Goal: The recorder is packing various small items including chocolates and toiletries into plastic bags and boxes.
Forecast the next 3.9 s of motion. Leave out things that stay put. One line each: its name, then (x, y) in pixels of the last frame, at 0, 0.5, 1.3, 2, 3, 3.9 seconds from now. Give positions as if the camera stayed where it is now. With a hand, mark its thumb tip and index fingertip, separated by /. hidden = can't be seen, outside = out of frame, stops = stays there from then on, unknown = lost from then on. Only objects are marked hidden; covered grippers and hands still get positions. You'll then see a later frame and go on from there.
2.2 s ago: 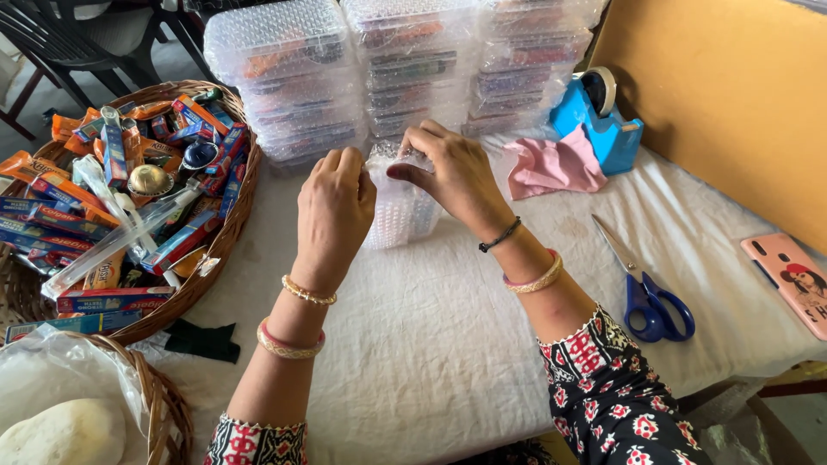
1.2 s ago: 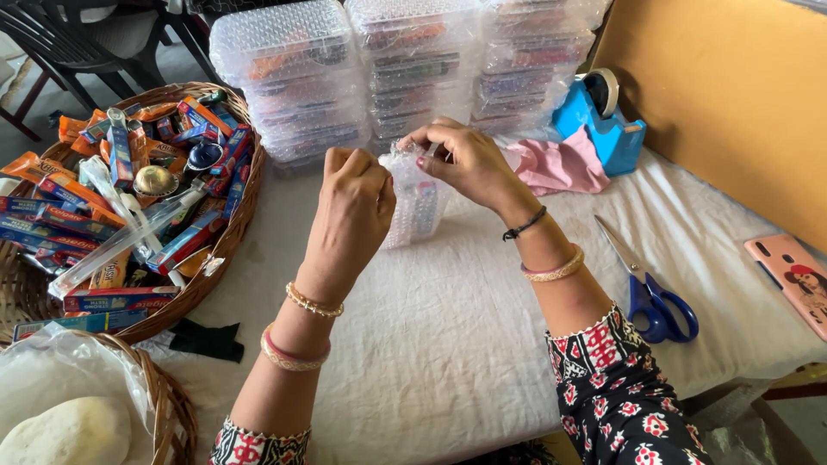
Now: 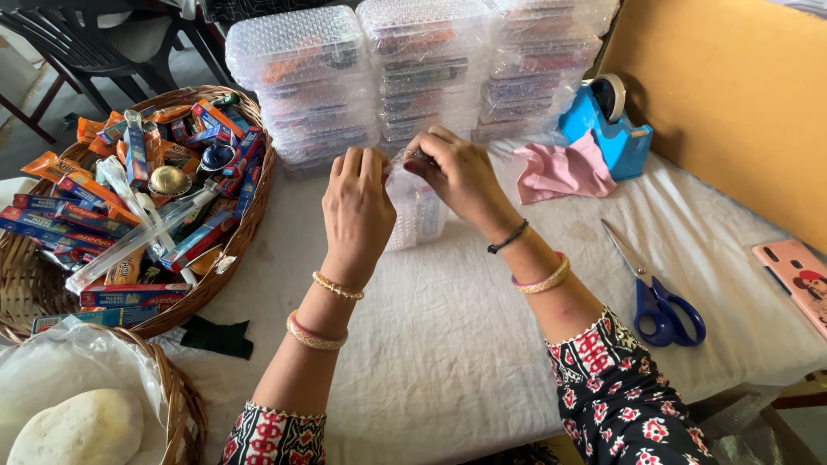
bubble-wrapped clear plastic box: (413, 207) (407, 207) (406, 210) (409, 207) (405, 211) (396, 210)
left hand: (380, 172)/(381, 169) (396, 204)/(391, 169) (395, 194)/(399, 164) (389, 197)/(393, 176) (384, 207)/(393, 185) (383, 204)/(379, 175)
right hand: (406, 162)/(414, 154) (419, 174)/(419, 165) (418, 188)/(413, 168) (424, 191)/(413, 176) (401, 204)/(394, 175) (407, 201)/(389, 177)

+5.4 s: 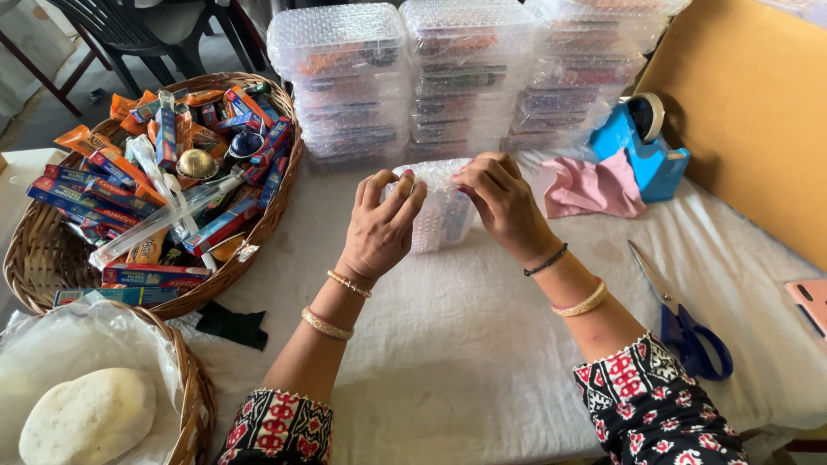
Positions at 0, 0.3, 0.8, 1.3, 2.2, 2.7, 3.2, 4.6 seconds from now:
bubble-wrapped clear plastic box: (437, 208) (433, 208) (439, 207) (445, 206) (453, 204) (454, 205) (451, 208) (440, 205)
left hand: (409, 206)/(424, 182) (408, 206)/(423, 182) (415, 204)/(428, 179) (426, 210)/(454, 178) (429, 209)/(459, 183) (434, 213)/(460, 189) stops
right hand: (459, 187)/(457, 179) (454, 192)/(454, 178) (452, 192)/(456, 183) (464, 183)/(468, 178) (550, 144)/(548, 142) (683, 145)/(690, 148) (666, 152)/(665, 153) (464, 178)/(470, 180)

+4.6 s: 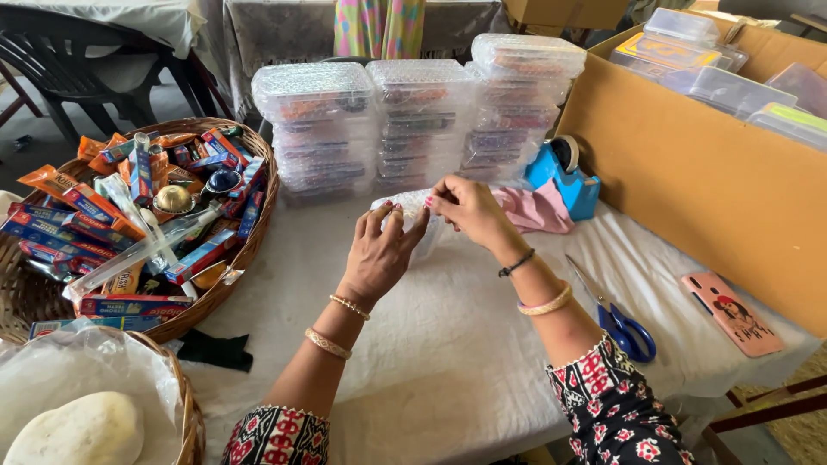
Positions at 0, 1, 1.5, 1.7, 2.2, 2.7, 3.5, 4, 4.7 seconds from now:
left hand: (404, 234)/(427, 207) (401, 231)/(407, 201) stops
right hand: (431, 199)/(436, 200) (435, 203)/(441, 190) (447, 210)/(448, 184) (533, 163)/(533, 159) (603, 179)/(599, 181) (587, 179)/(591, 181) (601, 187)/(609, 188) (556, 189)/(558, 186) (411, 200)/(416, 205)

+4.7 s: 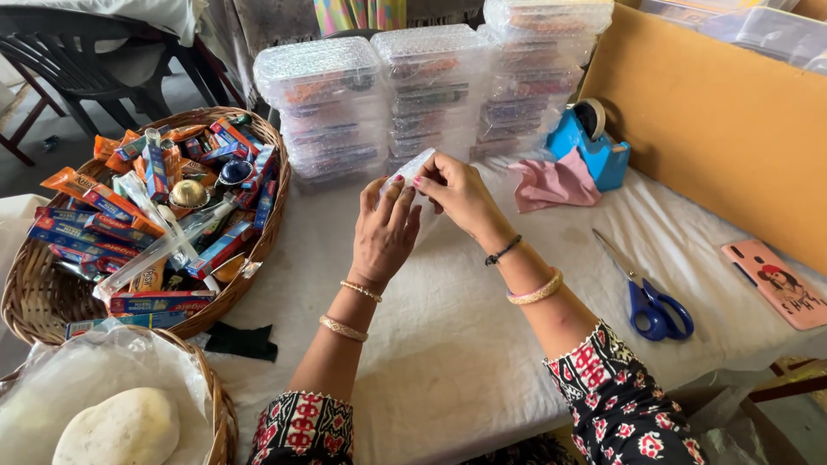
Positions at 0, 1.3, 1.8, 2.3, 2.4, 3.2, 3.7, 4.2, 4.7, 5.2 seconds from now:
bubble-wrapped clear plastic box: (419, 196) (431, 201) (434, 203) (434, 206) (436, 206) (428, 207) (381, 189) (401, 186) (406, 212) (403, 213)
left hand: (415, 207)/(411, 185) (423, 212)/(427, 184) (419, 214)/(424, 191) (430, 210)/(431, 194) (428, 209)/(428, 191) (420, 214)/(409, 182) (409, 221)/(417, 185) (358, 170)/(328, 141) (378, 192)/(373, 186) (372, 192)/(367, 185)
right hand: (416, 178)/(421, 184) (428, 195)/(425, 176) (448, 154)/(431, 152) (440, 167)/(433, 156) (441, 167)/(435, 157) (442, 170)/(437, 157) (441, 155)/(433, 150) (441, 173)/(435, 134) (450, 155)/(429, 169) (456, 149)/(425, 172)

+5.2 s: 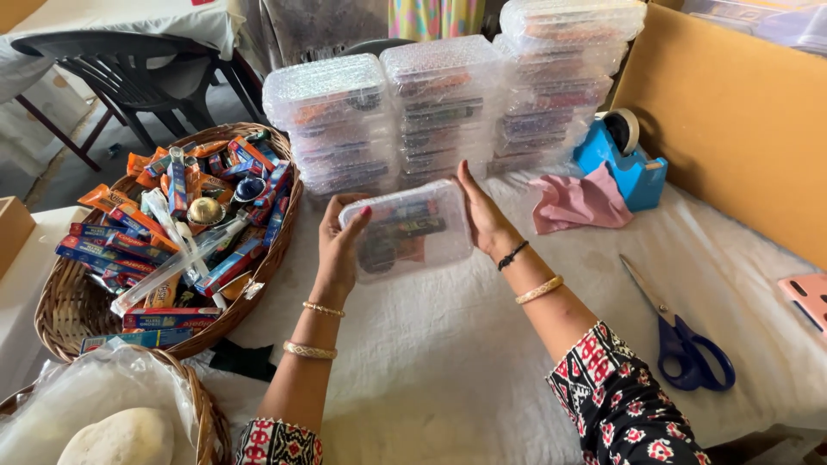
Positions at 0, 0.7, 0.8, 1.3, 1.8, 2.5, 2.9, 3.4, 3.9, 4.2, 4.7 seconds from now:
bubble-wrapped clear plastic box: (407, 230) (401, 195) (400, 192) (408, 28) (423, 37) (433, 39) stops
pink cloth: (579, 203) (579, 203) (579, 203) (579, 203) (579, 203) (579, 203) (579, 203) (579, 203) (562, 210) (488, 218) (469, 219)
left hand: (371, 210)/(369, 201) (365, 215)/(348, 194) (357, 214)/(343, 193) (356, 39)/(340, 36) (364, 16)/(361, 55) (362, 22)/(332, 24) (427, 228)/(409, 197) (426, 326)/(399, 275) outside/(358, 429) (149, 273)/(125, 241) (184, 253)/(166, 221)
right hand: (466, 162)/(434, 186) (475, 161)/(440, 172) (472, 175)/(445, 195) (439, 210)/(439, 220) (437, 212)/(438, 220) (435, 213)/(436, 220) (443, 208)/(443, 214) (449, 202)/(447, 206) (538, 192)/(553, 183) (483, 191)/(481, 185) (443, 219)/(446, 209)

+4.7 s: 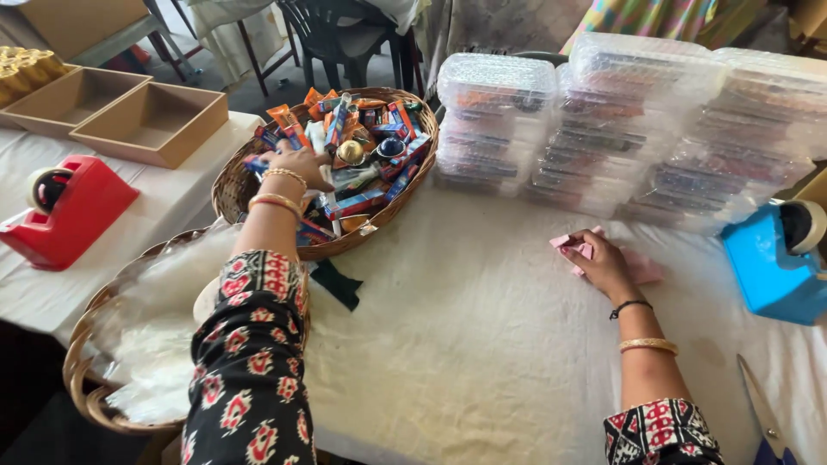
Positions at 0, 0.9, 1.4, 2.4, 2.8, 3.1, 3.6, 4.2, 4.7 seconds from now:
pink cloth: (618, 260) (612, 257) (619, 254) (592, 258) (508, 250) (543, 265) (520, 239) (560, 274) (584, 272)
small gold-lidded jar: (350, 152) (350, 152) (375, 146) (434, 132) (526, 281) (524, 284) (511, 267) (496, 249) (495, 252)
small red and blue toothpaste box: (337, 123) (337, 123) hidden hidden (525, 237) (521, 247) (514, 262) (537, 254) (547, 267)
left hand: (335, 189)/(331, 158) (354, 149)/(344, 125) (341, 181)/(342, 161) (438, 145)/(444, 123) (534, 299)/(539, 261) (532, 305)/(542, 276) (528, 274)/(520, 206) (502, 268)/(506, 228) (394, 153)/(388, 131)
right hand: (564, 249)/(570, 241) (562, 253)/(569, 246) (563, 254)/(569, 247) (564, 235)/(572, 233) (544, 234)/(536, 233) (545, 231)/(533, 240) (518, 241)/(513, 242) (558, 244)/(559, 243) (576, 259)/(581, 239)

